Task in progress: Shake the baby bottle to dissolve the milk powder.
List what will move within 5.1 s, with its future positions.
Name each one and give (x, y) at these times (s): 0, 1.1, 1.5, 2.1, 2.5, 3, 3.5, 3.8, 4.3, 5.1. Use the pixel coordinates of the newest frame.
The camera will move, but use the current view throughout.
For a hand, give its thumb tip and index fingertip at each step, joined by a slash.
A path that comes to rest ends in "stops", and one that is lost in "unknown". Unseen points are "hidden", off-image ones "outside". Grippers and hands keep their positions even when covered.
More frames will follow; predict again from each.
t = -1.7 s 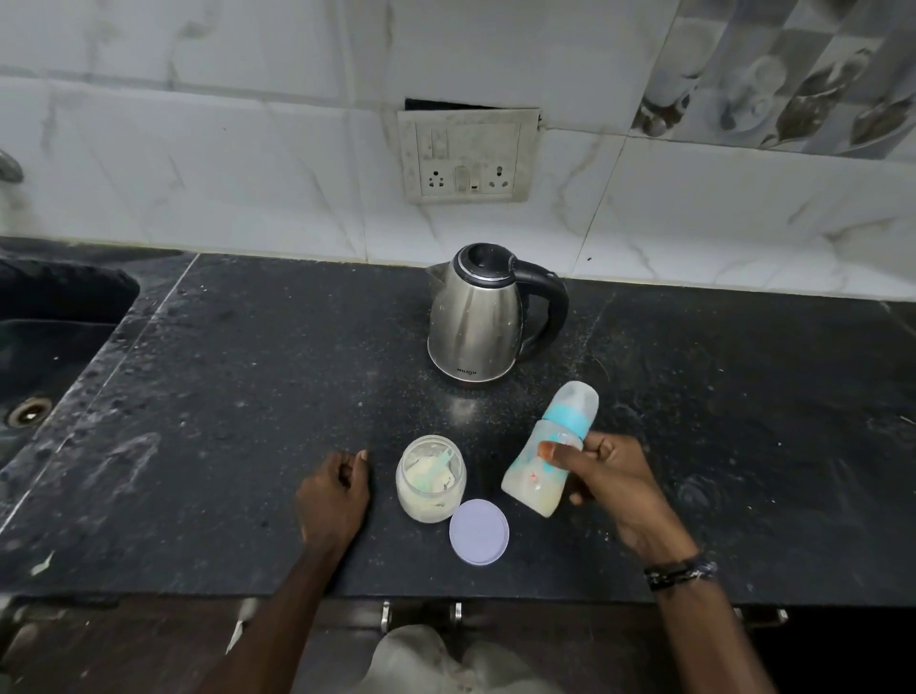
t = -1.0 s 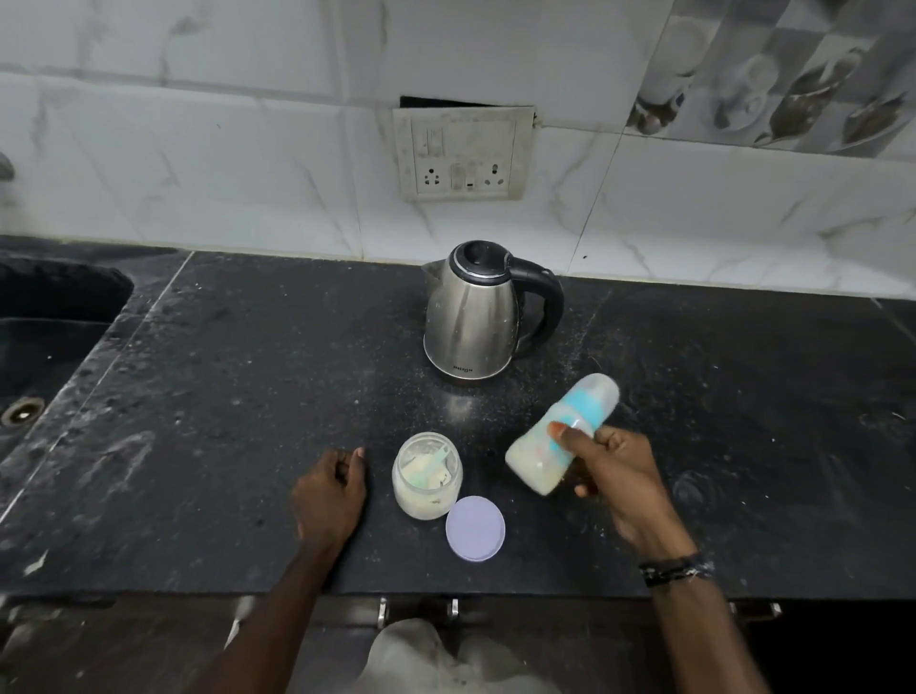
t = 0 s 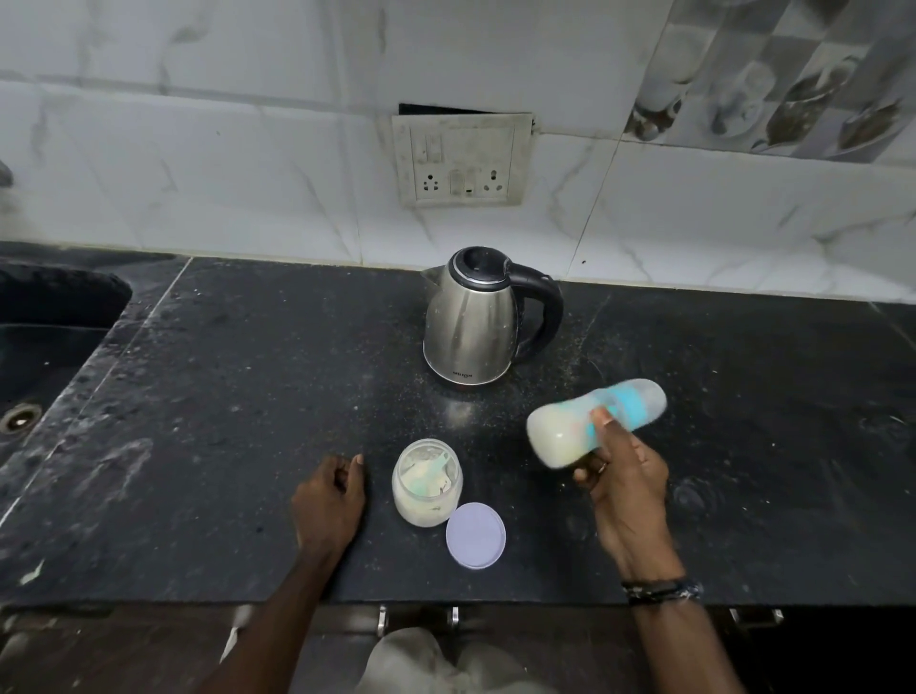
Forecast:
baby bottle with blue collar: (595, 422) (616, 413) (564, 448) (592, 422) (566, 440) (569, 431) (566, 437) (559, 448) (561, 449) (574, 443)
right hand: (586, 416)/(576, 418) (608, 406)/(594, 410) (562, 439)/(554, 444) (594, 407)/(575, 419) (561, 435)/(561, 430) (560, 432)/(566, 424) (557, 434)/(557, 432) (552, 441)/(554, 439) (560, 441)/(559, 437) (577, 432)/(570, 434)

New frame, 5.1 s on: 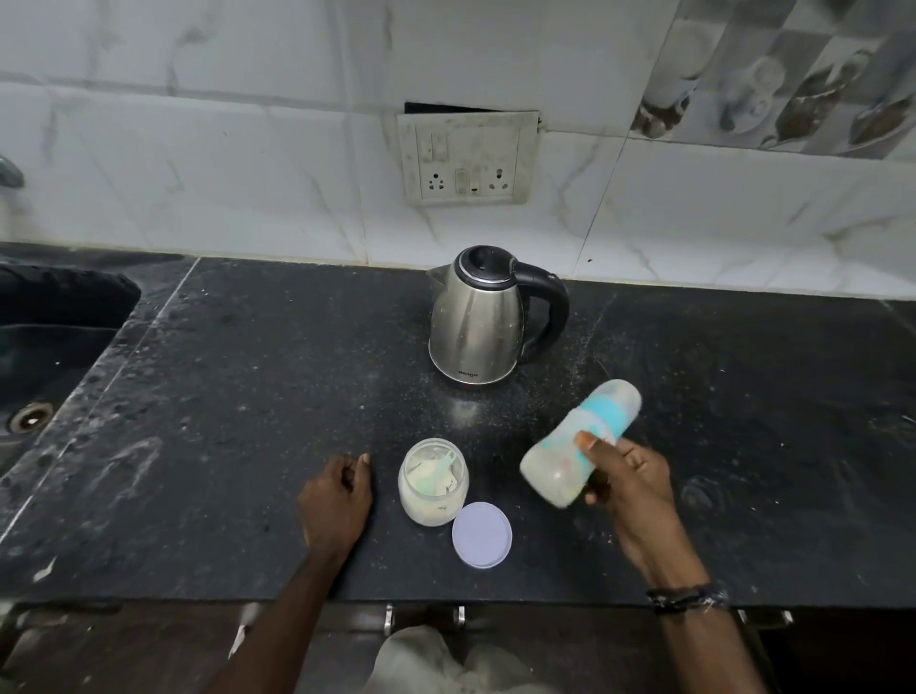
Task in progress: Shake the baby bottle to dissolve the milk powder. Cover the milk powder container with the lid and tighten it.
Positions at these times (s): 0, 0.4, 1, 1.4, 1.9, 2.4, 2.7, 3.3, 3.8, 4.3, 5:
baby bottle with blue collar: (581, 442) (607, 427) (591, 425) (547, 459) (529, 397) (507, 389) stops
round lavender lid: (481, 534) (481, 534) (481, 534) (481, 534) (481, 534) (481, 534) (481, 534) (481, 534) (478, 535) (507, 485) (431, 472)
left hand: (361, 457)/(357, 482) (360, 458)/(358, 482) (360, 459)/(357, 484) (361, 457)/(357, 481) (360, 458)/(359, 480) (360, 457)/(357, 481) (355, 457)/(354, 483) (366, 458)/(352, 495) (451, 521)/(402, 454) (455, 524)/(416, 460) (447, 525)/(418, 463)
right hand: (583, 431)/(577, 434) (597, 419)/(589, 421) (587, 418)/(576, 423) (542, 459)/(537, 456) (510, 416)/(531, 389) (494, 408)/(517, 382) (492, 413)/(520, 383) (526, 458)/(526, 453) (454, 577)/(479, 496) (485, 502)/(496, 436) (428, 507)/(427, 447)

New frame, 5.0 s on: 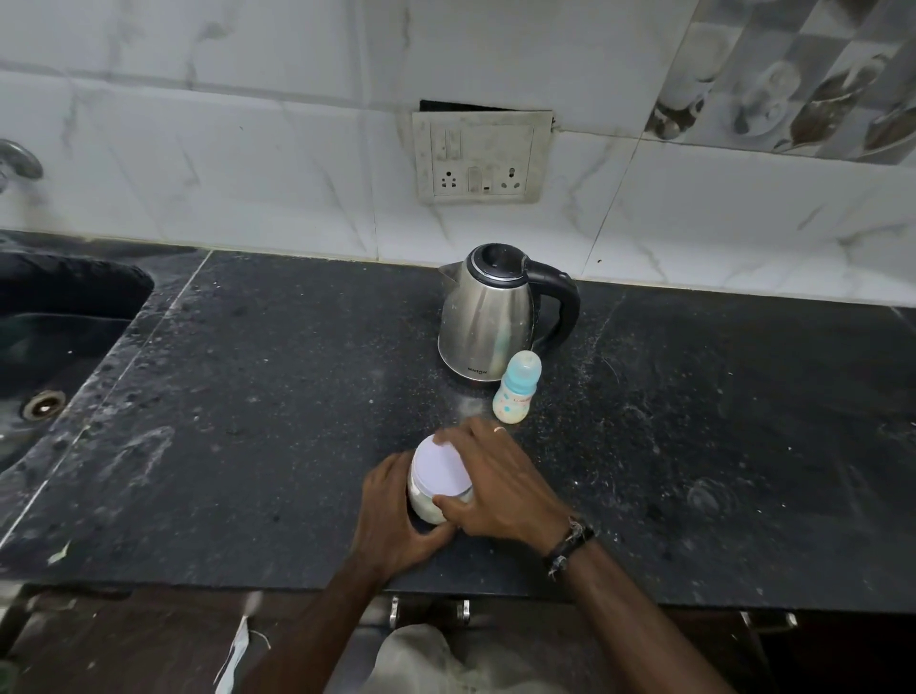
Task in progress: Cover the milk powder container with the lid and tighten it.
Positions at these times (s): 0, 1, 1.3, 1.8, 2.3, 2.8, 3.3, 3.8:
round lavender lid: (444, 465) (439, 468) (439, 467) (439, 468) (439, 469) (440, 470) (446, 466) (455, 388)
clear milk powder jar: (441, 485) (439, 489) (439, 489) (439, 489) (439, 489) (440, 490) (444, 485) (453, 408)
left hand: (455, 519)/(428, 458) (453, 523)/(425, 466) (456, 522)/(429, 467) (454, 523)/(430, 464) (458, 527)/(431, 467) (458, 524)/(438, 466) (452, 522)/(425, 465) (477, 441)/(431, 385)
right hand: (438, 500)/(438, 441) (429, 503)/(417, 425) (404, 494)/(450, 467) (435, 506)/(418, 428) (402, 497)/(448, 474) (424, 505)/(445, 433) (433, 507)/(467, 423) (466, 502)/(486, 460)

